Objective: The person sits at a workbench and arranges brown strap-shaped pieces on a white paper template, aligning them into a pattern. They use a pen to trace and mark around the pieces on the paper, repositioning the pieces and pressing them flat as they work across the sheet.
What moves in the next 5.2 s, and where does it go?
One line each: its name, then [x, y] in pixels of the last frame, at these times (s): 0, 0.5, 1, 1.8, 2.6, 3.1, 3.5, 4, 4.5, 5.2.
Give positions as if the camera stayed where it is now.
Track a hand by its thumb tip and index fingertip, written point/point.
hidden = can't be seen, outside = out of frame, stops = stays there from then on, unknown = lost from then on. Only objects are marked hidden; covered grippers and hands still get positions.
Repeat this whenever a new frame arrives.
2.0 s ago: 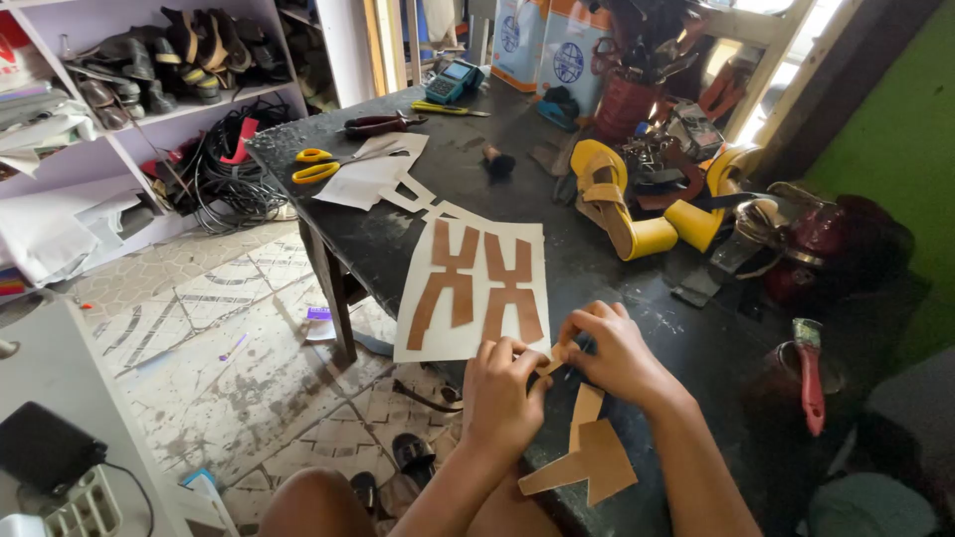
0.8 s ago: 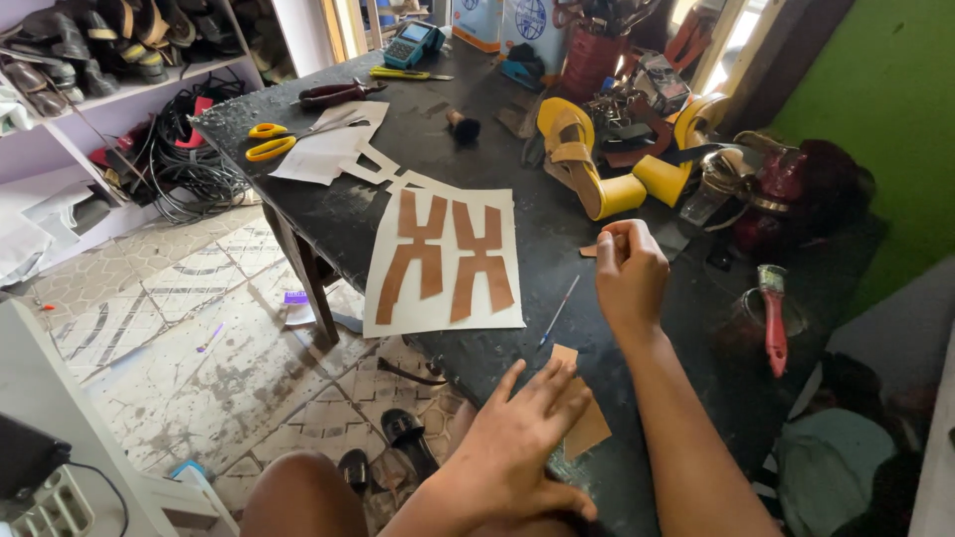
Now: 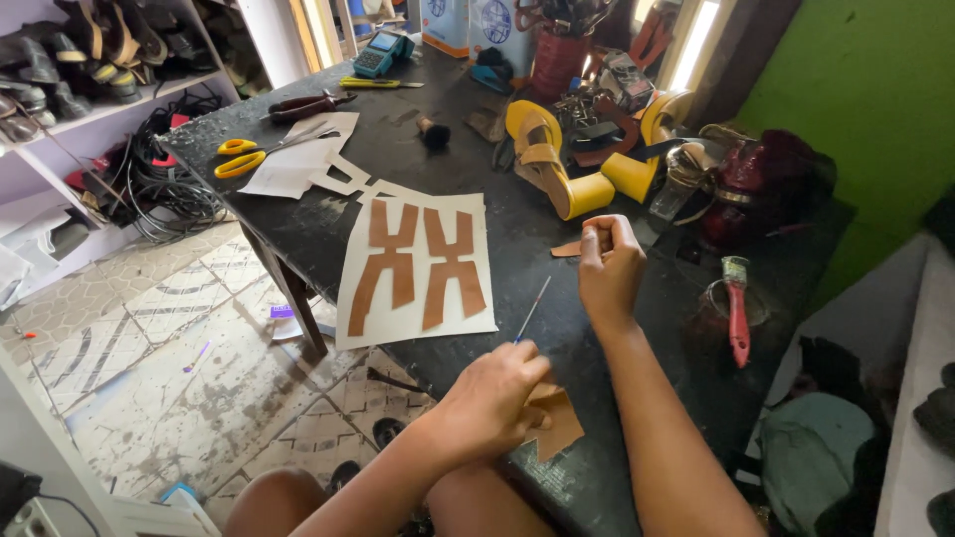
white sheet: [418, 268] [418, 268] [418, 268] [415, 269] [459, 349] [514, 382] stops
brown H-shaped leather piece: [389, 254] [389, 254] [389, 254] [384, 254] [435, 364] [482, 400] stops
brown H-shaped leather piece: [452, 260] [452, 260] [452, 260] [448, 259] [483, 314] [523, 336] stops
thin blue-tipped pen refill: [533, 309] [533, 309] [526, 311] [517, 236] [482, 243] [482, 243] [473, 226] [439, 427] [544, 444] [613, 421]
large angular brown leather scrap: [555, 421] [553, 219] [544, 230] stops
brown leather strip: [537, 394] [512, 196] [493, 182] stops
left hand: [546, 427]/[539, 389] [531, 200]/[478, 153] [438, 238]/[437, 227] [346, 300]/[333, 305] [476, 406]/[472, 395] [575, 493]/[581, 507] [494, 475]/[516, 484] [407, 420]/[421, 425] [493, 436]/[496, 432] [551, 412]/[567, 408]
right hand: [589, 226]/[587, 230] [616, 217]/[613, 217] [536, 309]/[528, 294] [521, 265]/[535, 268] [536, 257]/[549, 258] [496, 249]/[512, 248] [496, 243]/[503, 232] [477, 428]/[475, 419] [589, 441]/[593, 439] [653, 437]/[657, 438]

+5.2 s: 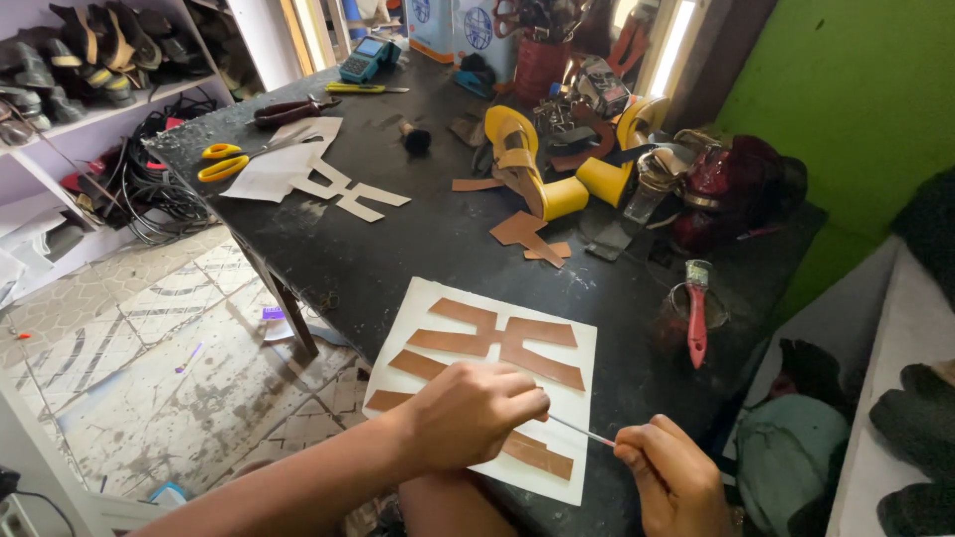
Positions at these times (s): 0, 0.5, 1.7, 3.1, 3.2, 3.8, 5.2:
thin blue-tipped pen refill: [576, 428] [547, 452] [598, 453] hidden hidden hidden [493, 456]
left hand: [515, 418]/[531, 414] [503, 440]/[504, 428] [459, 392]/[461, 391] [499, 280]/[522, 274] [506, 280]/[531, 280] [519, 285]/[523, 285] [469, 442]/[474, 400]
right hand: [619, 443]/[623, 445] [591, 477]/[584, 484] [580, 419]/[586, 412] [591, 399]/[592, 397] [593, 398]/[592, 397] [598, 399]/[595, 390] [520, 456]/[523, 443]

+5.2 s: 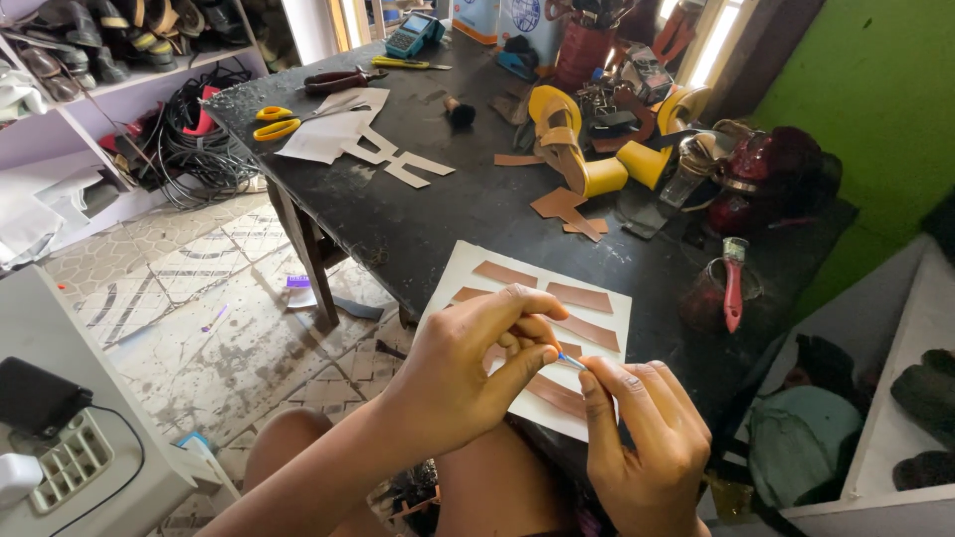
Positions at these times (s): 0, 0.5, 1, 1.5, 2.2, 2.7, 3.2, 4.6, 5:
thin blue-tipped pen refill: [571, 359] [569, 361] [567, 370] [560, 390] [548, 403] [596, 425] [653, 451] hidden [614, 313]
left hand: [549, 349]/[555, 313] [545, 350]/[555, 312] [545, 360]/[553, 334] [539, 381]/[564, 354] [520, 411]/[535, 391] [522, 464]/[524, 438] [504, 434]/[493, 459] [503, 414]/[498, 406] [513, 253]/[506, 255]
right hand: [586, 371]/[591, 358] [584, 373]/[590, 364] [585, 375]/[593, 368] [571, 398]/[555, 407] [566, 407]/[542, 427] [545, 428]/[534, 454] [531, 451]/[521, 418] [551, 431]/[544, 446] [618, 282]/[598, 290]

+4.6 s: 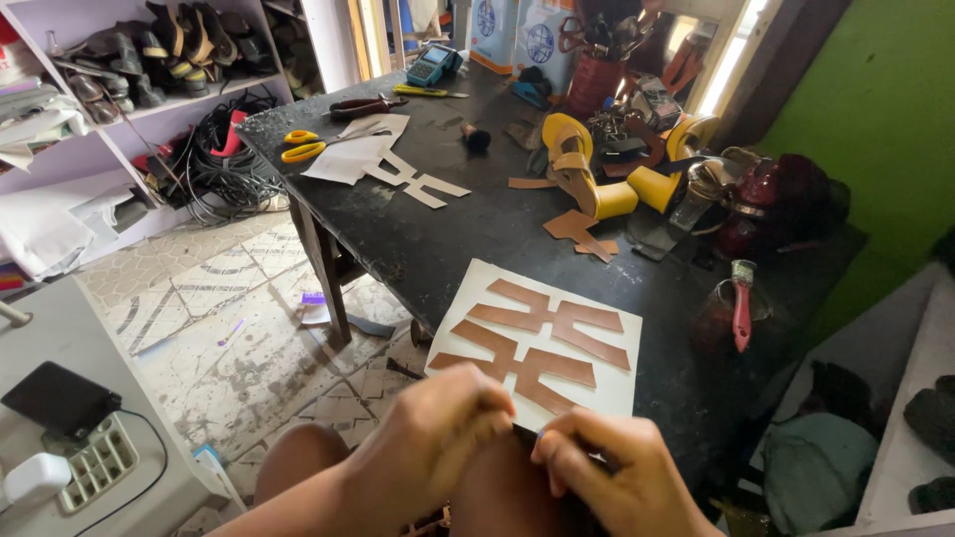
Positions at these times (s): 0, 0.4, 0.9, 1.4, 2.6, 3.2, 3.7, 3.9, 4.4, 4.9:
white sheet: [537, 349] [537, 349] [537, 349] [537, 349] [537, 349] [537, 349] [533, 361] [530, 361] [525, 344] [545, 329]
brown H-shaped leather piece: [515, 365] [515, 365] [515, 365] [515, 365] [515, 365] [515, 365] [515, 370] [515, 371] [494, 340] [520, 308]
brown H-shaped leather piece: [551, 316] [551, 316] [551, 316] [551, 316] [551, 316] [551, 316] [550, 321] [550, 321] [557, 325] [583, 330]
thin blue-tipped pen refill: hidden [618, 330] [609, 315] [601, 301] [532, 307] [646, 345] [641, 300] [643, 302] [640, 355] [636, 406]
left hand: [506, 424]/[502, 415] [520, 269]/[514, 271] [561, 255]/[572, 255] [580, 284]/[583, 278] [508, 293]/[511, 296] [413, 354]/[377, 344] [481, 392]/[465, 368] [481, 392]/[450, 359] [462, 321]/[454, 292] [500, 277]/[498, 251]
right hand: [554, 443]/[547, 458] [623, 300]/[603, 307] [609, 301]/[602, 300] [601, 307]/[586, 302] [571, 332]/[565, 309] [611, 311]/[597, 300] [622, 323]/[619, 305] [618, 323]/[621, 308] [619, 350]/[625, 352] [618, 393]/[623, 398]

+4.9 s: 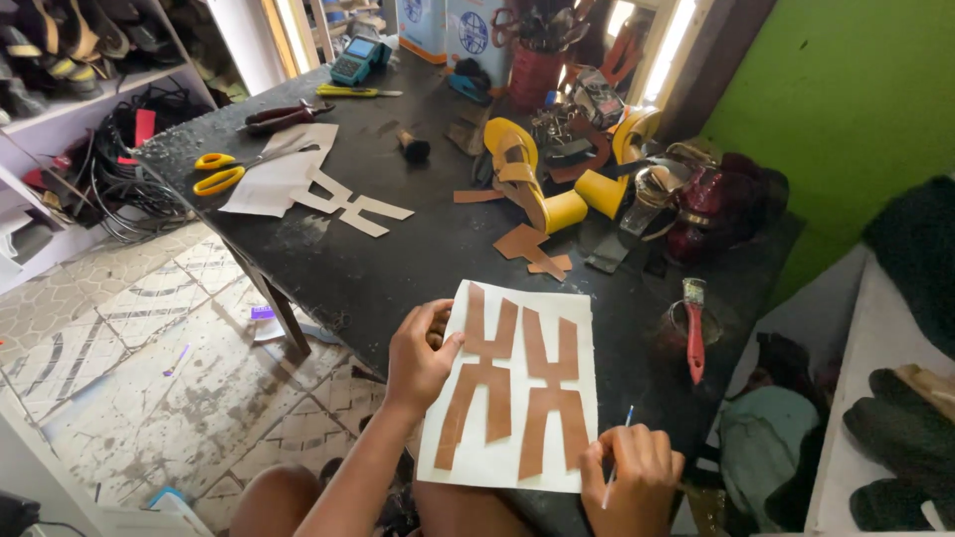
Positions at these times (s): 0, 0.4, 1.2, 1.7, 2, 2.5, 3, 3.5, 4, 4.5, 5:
brown H-shaped leather piece: [485, 361] [480, 361] [474, 360] [474, 360] [474, 360] [474, 360] [474, 360] [474, 360] [474, 360] [474, 360] [467, 353]
thin blue-tipped pen refill: [616, 459] [611, 427] [637, 462] [632, 464] [627, 465] [616, 469] [613, 465] [610, 466] [610, 465] [608, 463] [566, 285]
left hand: [460, 333]/[454, 303] [457, 330]/[447, 304] [573, 420]/[563, 372] [564, 422]/[561, 370] [553, 418]/[559, 374] [500, 379]/[504, 357] [477, 382]/[462, 347] [465, 386]/[454, 356] [458, 380]/[446, 359] [450, 384]/[443, 365] [419, 423]/[400, 415]
right hand: [597, 446]/[602, 452] [585, 449]/[593, 452] [618, 444]/[613, 437] [603, 458]/[607, 443] [594, 463]/[601, 444] [582, 465]/[590, 446] [580, 462]/[586, 446] [581, 461]/[585, 446] [579, 460]/[584, 447] [580, 457]/[584, 445] [555, 296]/[552, 289]

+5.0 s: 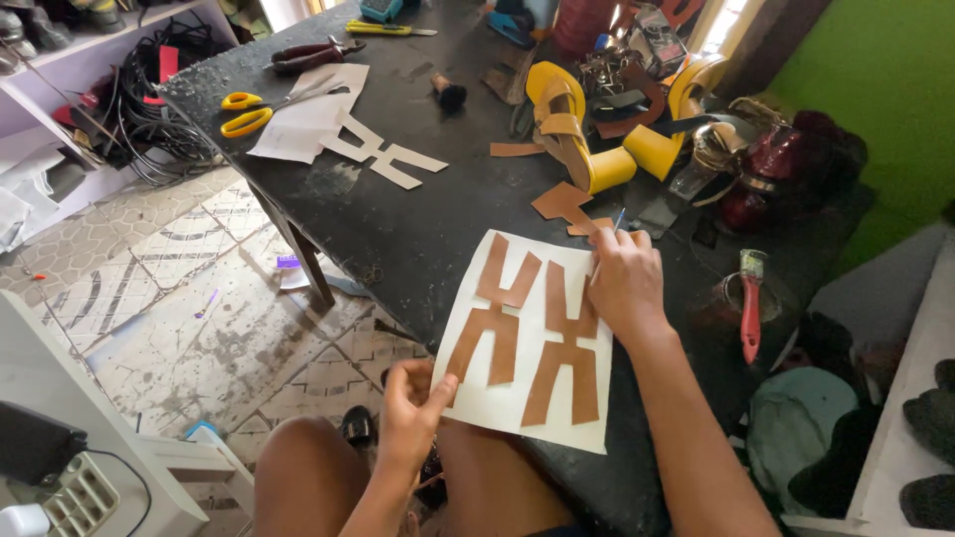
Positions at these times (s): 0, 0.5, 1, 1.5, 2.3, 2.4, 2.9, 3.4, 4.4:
brown H-shaped leather piece: [495, 307] [509, 315] stops
brown H-shaped leather piece: [569, 340] [584, 343] stops
thin blue-tipped pen refill: [609, 242] [608, 213] [545, 224] [539, 233] stops
left hand: [446, 374]/[427, 365] [467, 381]/[468, 390] [457, 384]/[464, 391] [474, 401]/[450, 389] [463, 399]/[462, 405] [461, 399]/[460, 405] [458, 400]/[456, 406] [457, 400]/[455, 406] [453, 397]/[448, 391]
right hand: [596, 252]/[593, 245] [582, 246]/[583, 234] [507, 249]/[519, 246] [515, 250]/[518, 246] [512, 248]/[516, 248] [512, 248]/[517, 248] [510, 249]/[516, 247] stops

